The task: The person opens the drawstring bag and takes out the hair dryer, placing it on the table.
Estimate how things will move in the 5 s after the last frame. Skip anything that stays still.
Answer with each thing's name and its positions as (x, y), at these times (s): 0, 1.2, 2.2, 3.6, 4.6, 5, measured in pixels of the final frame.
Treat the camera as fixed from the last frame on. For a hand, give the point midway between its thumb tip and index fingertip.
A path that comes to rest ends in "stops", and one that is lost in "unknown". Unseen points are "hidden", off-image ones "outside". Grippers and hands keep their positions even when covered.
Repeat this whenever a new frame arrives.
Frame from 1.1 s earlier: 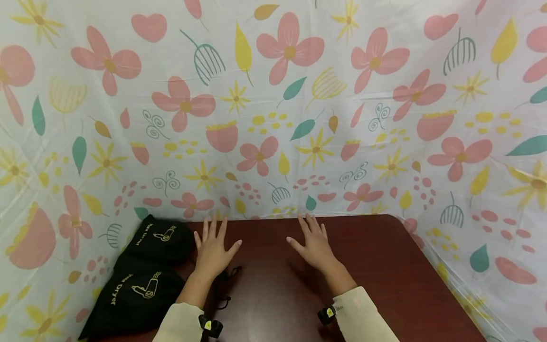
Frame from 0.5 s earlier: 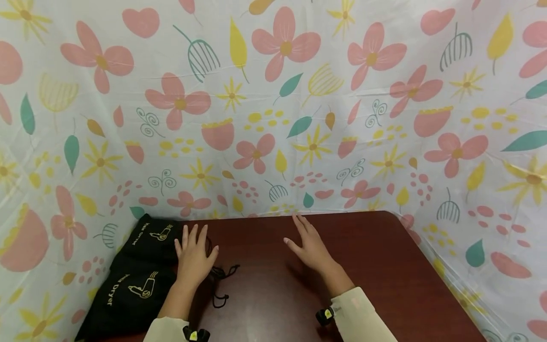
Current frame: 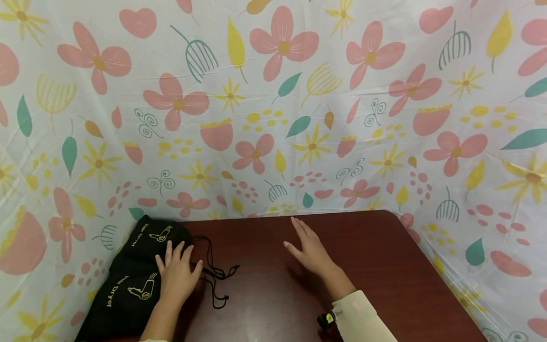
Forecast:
black drawstring hair dryer bag: (131, 295) (125, 296) (128, 297) (148, 298) (165, 294) (173, 292)
left hand: (207, 254) (190, 274) (197, 278) (216, 286) (232, 294) (240, 295)
right hand: (297, 231) (296, 242) (289, 250) (279, 256) (267, 259) (263, 260)

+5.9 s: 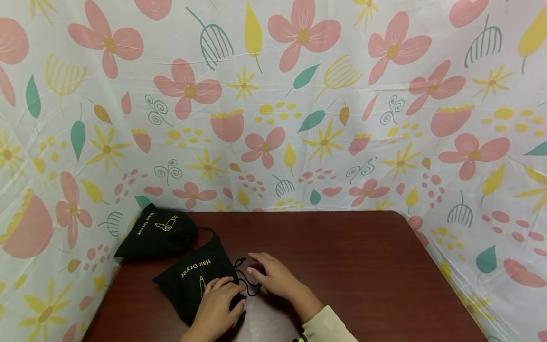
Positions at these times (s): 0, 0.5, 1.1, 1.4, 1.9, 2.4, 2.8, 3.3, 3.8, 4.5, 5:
black drawstring hair dryer bag: (197, 281) (197, 279) (203, 282) (203, 282) (204, 281) (210, 280) (217, 278) (226, 277) (235, 273) (241, 270) (241, 269)
left hand: (256, 295) (245, 283) (213, 280) (208, 285) (212, 287) (221, 282) (228, 278) (234, 278) (242, 278) (247, 286) (247, 294)
right hand: (257, 261) (252, 267) (243, 272) (239, 277) (235, 285) (235, 289) (240, 286) (248, 282) (257, 277) (265, 278) (264, 287)

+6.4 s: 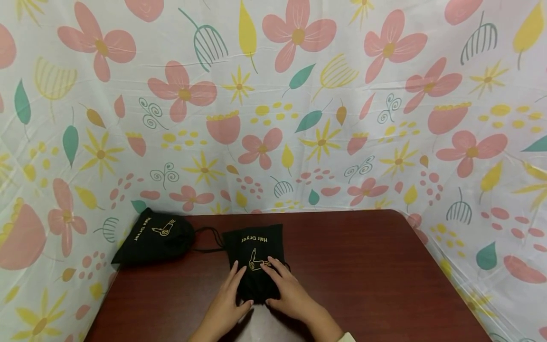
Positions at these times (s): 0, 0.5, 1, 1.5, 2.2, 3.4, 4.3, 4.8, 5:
black drawstring hair dryer bag: (255, 260) (259, 254) (262, 248) (263, 243) (264, 237) stops
left hand: (258, 283) (262, 274) (264, 266) (266, 262) (266, 255) (262, 264) (264, 266) (268, 268) (269, 268)
right hand: (272, 283) (275, 275) (277, 267) (279, 261) (279, 254) (284, 257) (286, 264) (281, 266) (280, 266)

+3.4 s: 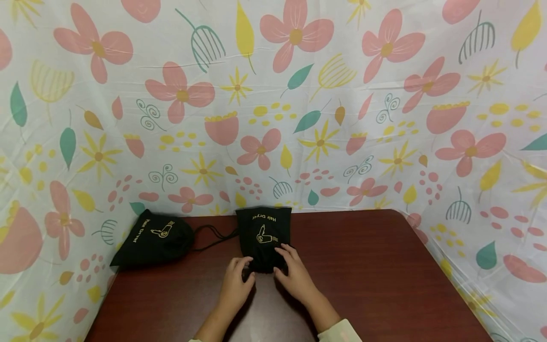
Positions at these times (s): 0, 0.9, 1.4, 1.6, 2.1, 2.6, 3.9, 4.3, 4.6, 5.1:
right hand: (284, 258) (286, 264) (280, 267) stops

